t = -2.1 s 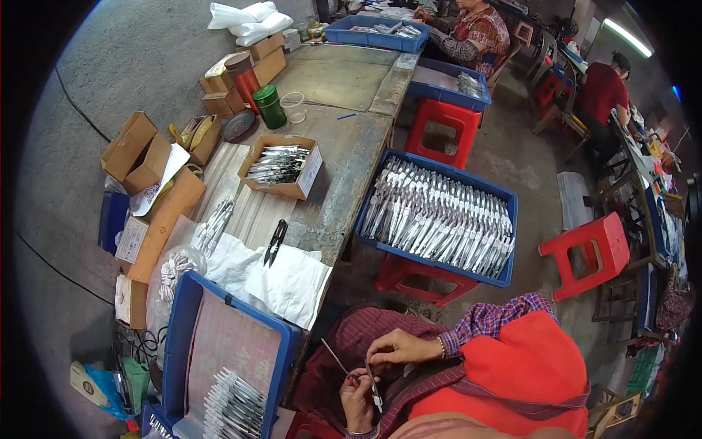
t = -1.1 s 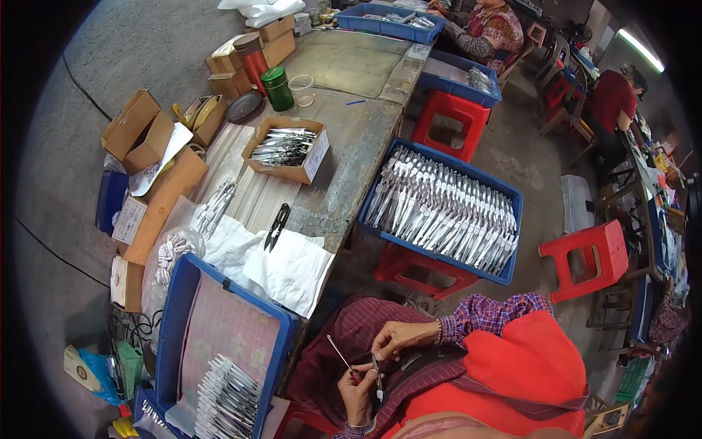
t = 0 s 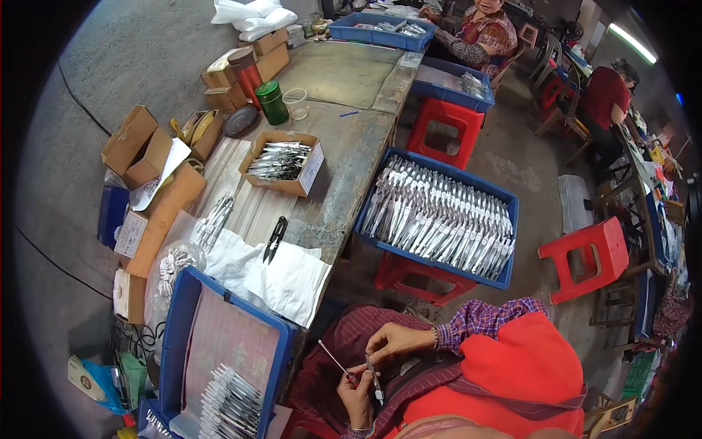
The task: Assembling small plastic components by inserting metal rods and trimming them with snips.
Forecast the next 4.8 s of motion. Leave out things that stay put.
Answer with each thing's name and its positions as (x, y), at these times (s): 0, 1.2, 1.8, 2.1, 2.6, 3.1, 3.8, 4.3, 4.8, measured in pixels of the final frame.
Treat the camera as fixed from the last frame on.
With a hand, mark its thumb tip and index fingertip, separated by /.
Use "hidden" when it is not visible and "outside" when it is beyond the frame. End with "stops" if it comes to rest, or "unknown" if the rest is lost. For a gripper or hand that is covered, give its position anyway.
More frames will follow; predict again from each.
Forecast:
metal drawing compass with white head: (374, 381) (373, 367) (376, 368) (373, 369) (372, 370) (372, 369) stops
right hand: (372, 361)/(371, 361) (435, 302)/(430, 301) (514, 276)/(507, 262) (414, 341)/(392, 336) (399, 360)/(380, 358) stops

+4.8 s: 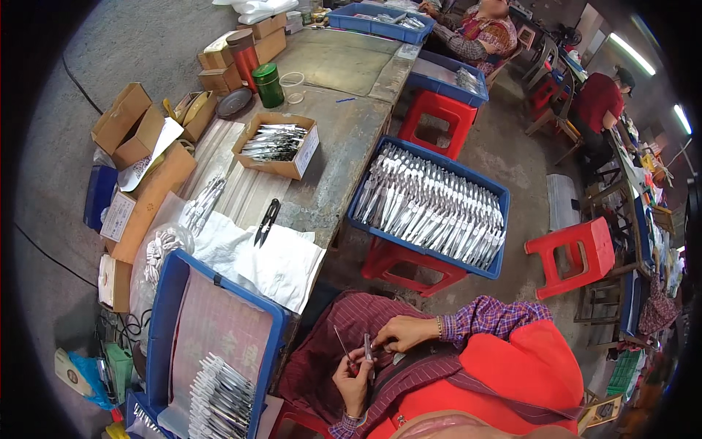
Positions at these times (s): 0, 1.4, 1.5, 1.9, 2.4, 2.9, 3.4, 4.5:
red-handled screwdriver: (347, 354) (347, 355) (348, 356) (356, 372) (361, 373) (366, 373) (371, 374) (363, 371)
metal drawing compass with white head: (369, 356) (366, 355) (366, 355) (372, 359) (379, 358) (382, 358) (384, 364) (376, 359)
left hand: (368, 358)/(364, 350) (369, 357)/(363, 349) (369, 357)/(362, 349) (370, 360)/(365, 355) (372, 365)/(376, 357) (375, 368)/(379, 356) (370, 374)/(376, 359) (372, 363)/(368, 358)
right hand: (390, 350)/(373, 346) (388, 348)/(368, 346) (387, 348)/(368, 346) (378, 349)/(368, 350) (365, 352)/(364, 361) (366, 351)/(370, 359) (497, 252)/(491, 244) (394, 325)/(373, 301)

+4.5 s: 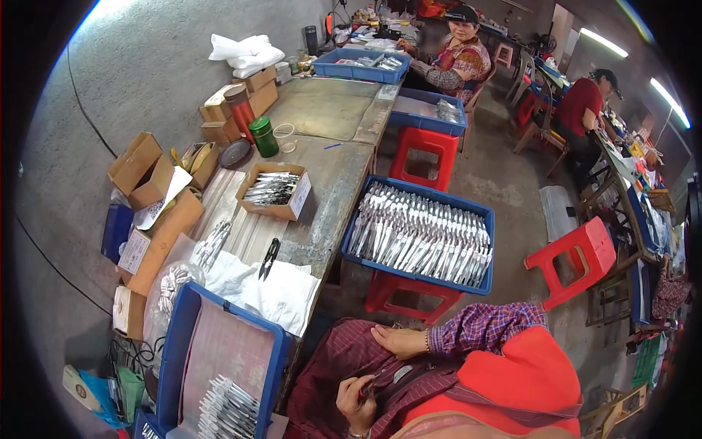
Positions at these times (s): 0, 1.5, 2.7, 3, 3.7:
red-handled screwdriver: (363, 391) (340, 391) outside outside outside
left hand: (372, 383)/(367, 378) (347, 386)/(337, 379) outside outside outside
right hand: (394, 350)/(372, 329) (375, 364)/(364, 363) (371, 370)/(361, 371) (371, 369)/(362, 369) (370, 377)/(359, 374)

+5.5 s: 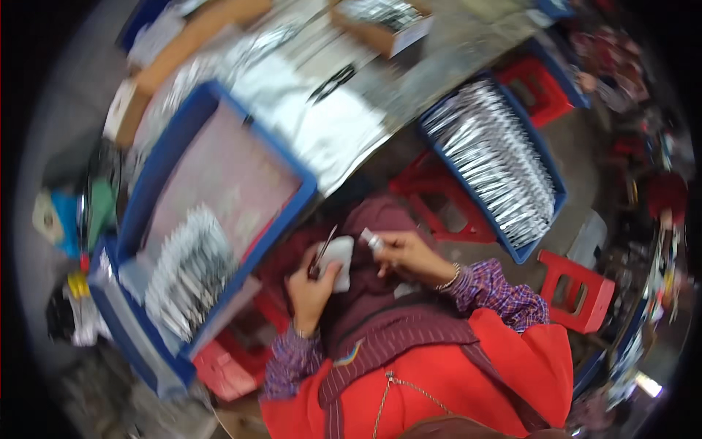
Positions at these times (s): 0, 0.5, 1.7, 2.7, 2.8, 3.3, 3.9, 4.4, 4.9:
red-handled screwdriver: (322, 252) (366, 243) (125, 349) (270, 291) (297, 282) (332, 264) (356, 267) (354, 273) (346, 277)
metal drawing compass with white head: (380, 248) (400, 271) (384, 269) (373, 266) (375, 264) (385, 263) (393, 249) (394, 250) (380, 243)
small folded white cloth: (339, 261) (362, 256) (122, 352) hidden hidden hidden hidden hidden hidden
left hand: (336, 262)/(322, 245) (363, 256)/(350, 241) (136, 350)/(126, 348) (307, 295)/(309, 285) (331, 291)/(334, 281) (355, 280)/(363, 272) (360, 283)/(359, 270) (354, 293)/(349, 277) (345, 294)/(341, 280)
right hand: (376, 253)/(363, 242) (388, 251)/(378, 264) (375, 272)/(369, 270) (368, 275)/(358, 260) (371, 272)/(361, 258) (384, 266)/(372, 256) (389, 251)/(377, 237) (388, 249)/(378, 241) (377, 246)/(372, 243)

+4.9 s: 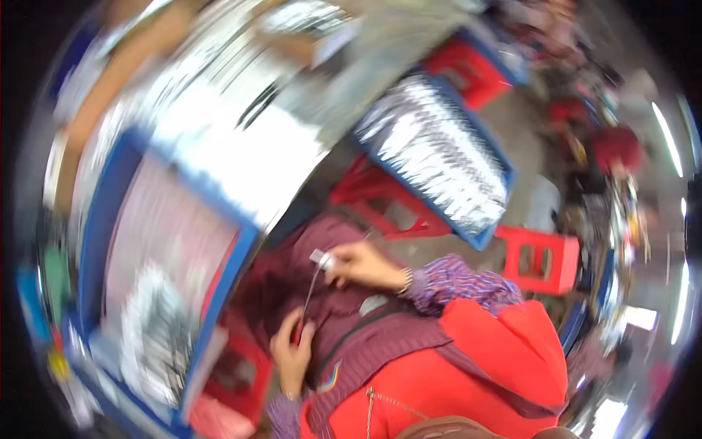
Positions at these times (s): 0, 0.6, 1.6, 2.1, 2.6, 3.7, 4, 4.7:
red-handled screwdriver: (306, 307) (302, 306) (310, 298) (339, 275) hidden (549, 417) (430, 336) (307, 310)
left hand: (310, 324)/(302, 311) (309, 326)/(301, 313) (317, 317)/(313, 304) (344, 339)/(339, 294) outside/(597, 370) outside/(559, 430) (414, 385)/(438, 326) (311, 332)/(299, 314)

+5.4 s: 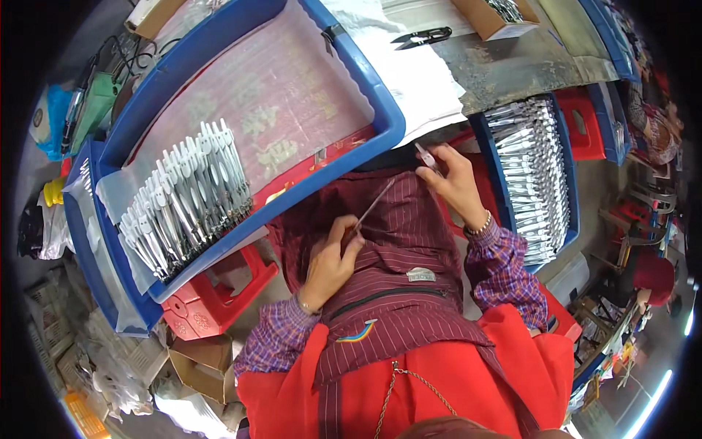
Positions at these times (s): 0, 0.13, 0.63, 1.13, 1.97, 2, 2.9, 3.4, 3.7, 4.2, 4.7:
red-handled screwdriver: (369, 211) (372, 190) (371, 179) (378, 259) (345, 228) (342, 229) (337, 230) (344, 242) (342, 242) (341, 237) (346, 235)
metal drawing compass with white head: (431, 164) (429, 164) (433, 169) (444, 237) (395, 227) (393, 226) stops
left hand: (362, 239)/(355, 223) (365, 214)/(360, 197) (363, 195)/(361, 177) (356, 258)/(366, 246) (340, 245)/(345, 234) (338, 247)/(344, 236) (349, 248)/(350, 247) (350, 256)/(351, 254) (347, 256)/(348, 254) (344, 254)/(350, 251) (352, 252)/(356, 249)
right hand: (422, 168)/(426, 154) (423, 169)/(427, 155) (428, 175)/(429, 163) (444, 241)/(438, 231) (391, 237)/(385, 221) (390, 237)/(385, 221) (390, 233)/(382, 217) (392, 232)/(383, 223) stops

